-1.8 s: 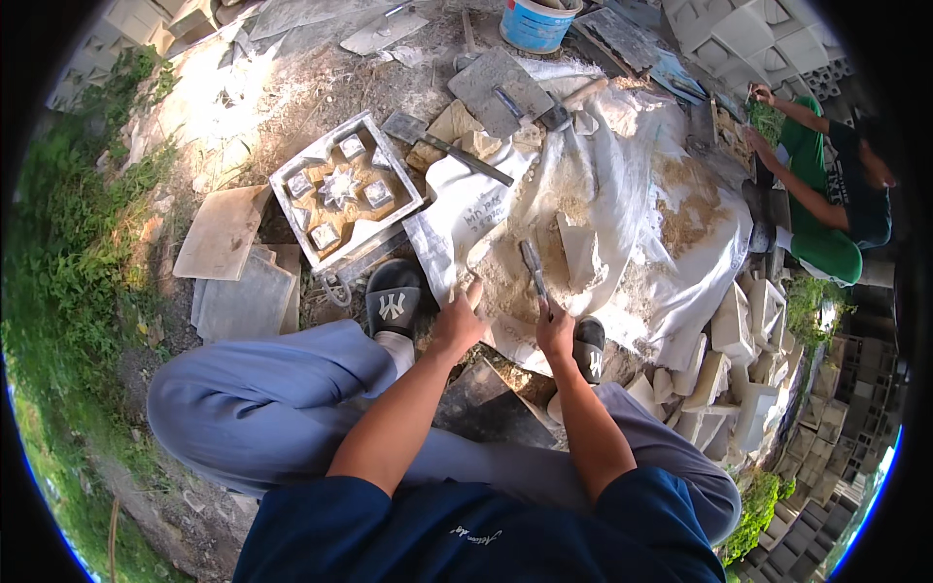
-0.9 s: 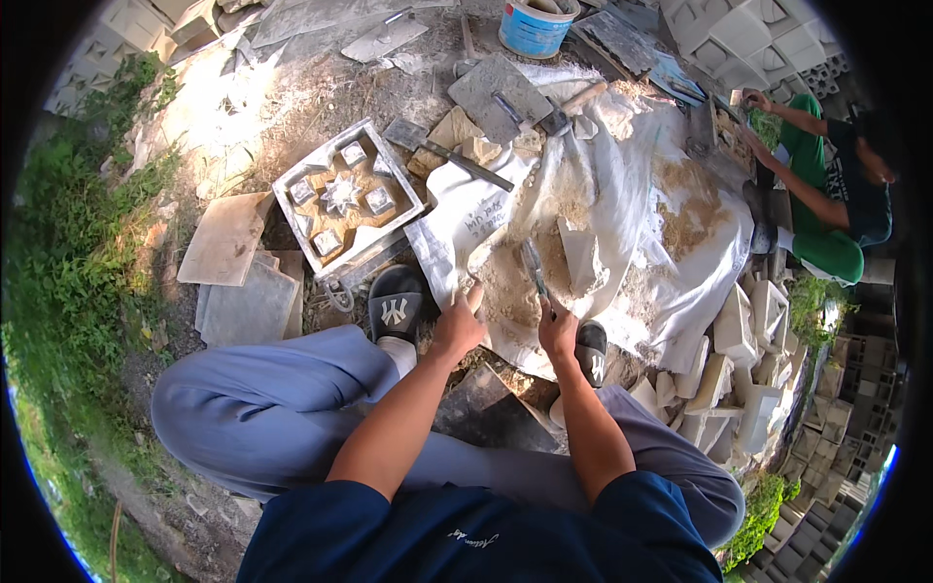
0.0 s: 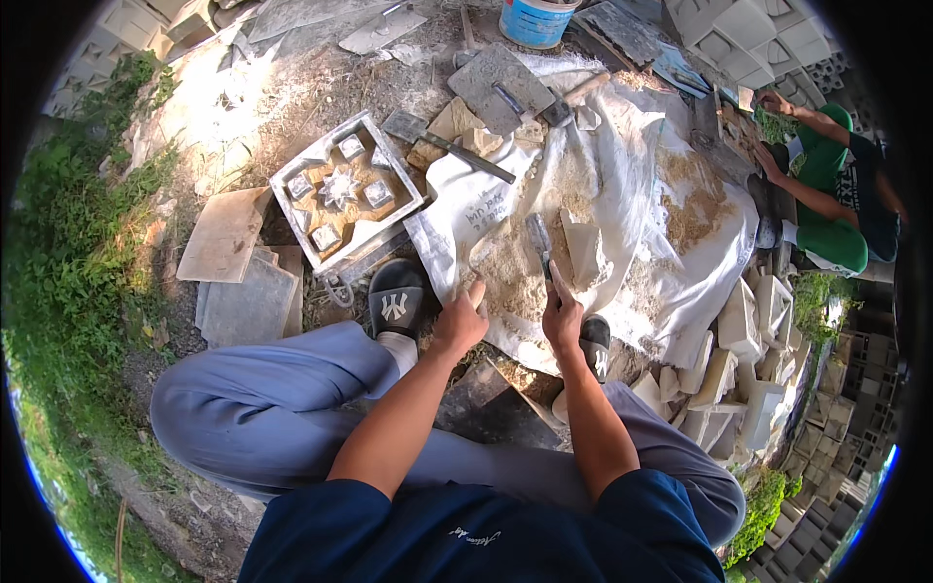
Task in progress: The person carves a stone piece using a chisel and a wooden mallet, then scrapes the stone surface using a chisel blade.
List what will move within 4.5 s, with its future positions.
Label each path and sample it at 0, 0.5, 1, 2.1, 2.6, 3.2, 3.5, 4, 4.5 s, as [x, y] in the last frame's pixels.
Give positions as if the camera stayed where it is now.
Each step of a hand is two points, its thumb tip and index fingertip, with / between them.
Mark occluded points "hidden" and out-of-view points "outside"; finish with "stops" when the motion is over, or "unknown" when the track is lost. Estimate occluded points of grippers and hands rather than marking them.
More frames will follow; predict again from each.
narrow metal blade tool: [545, 254] [553, 267] [563, 247] [525, 259] [521, 267] [519, 279] [511, 277] [510, 285] [526, 278]
trowel with wooden handle: [478, 274] [495, 256] [487, 261] [477, 267] stops
left hand: [483, 310]/[466, 291] [494, 292]/[477, 278] [486, 298]/[473, 282] [483, 304]/[465, 287] stops
right hand: [551, 286]/[554, 267] [556, 293]/[557, 276] [565, 275]/[569, 256] [537, 290]/[536, 269] [535, 299]/[534, 279] [532, 312]/[531, 292] [528, 314]/[525, 294] [524, 316]/[522, 295] [538, 303]/[537, 283]

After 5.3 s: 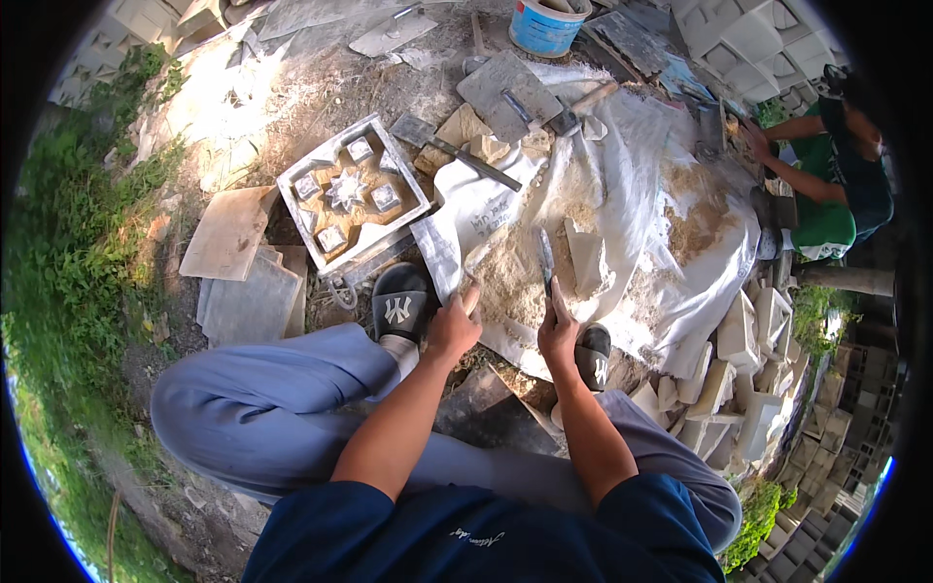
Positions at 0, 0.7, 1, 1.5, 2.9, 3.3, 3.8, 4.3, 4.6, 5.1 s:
narrow metal blade tool: [548, 268] [548, 253] [550, 262] [545, 264] [534, 269] [538, 270] [551, 256] [560, 254] [550, 256] [548, 248]
right hand: [550, 302]/[553, 281] [552, 284]/[556, 264] [560, 286]/[563, 264] [557, 290]/[559, 269] [541, 303]/[543, 284] [543, 301]/[545, 284] [553, 292]/[557, 274] [558, 290]/[563, 273] [554, 287]/[558, 269] [550, 279]/[554, 260]

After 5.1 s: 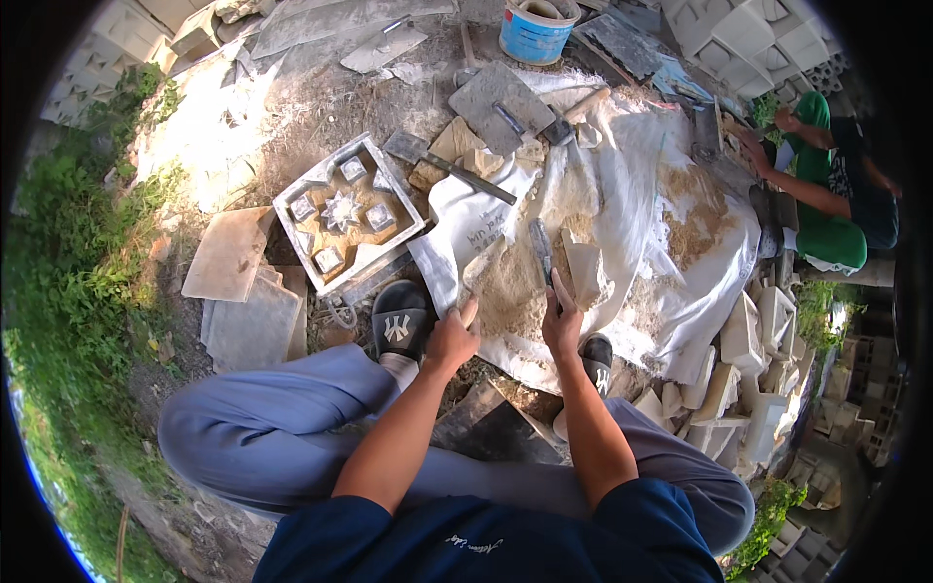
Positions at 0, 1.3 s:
narrow metal blade tool: [545, 259] [528, 269]
left hand: [475, 324]/[457, 316] [481, 314]/[467, 299]

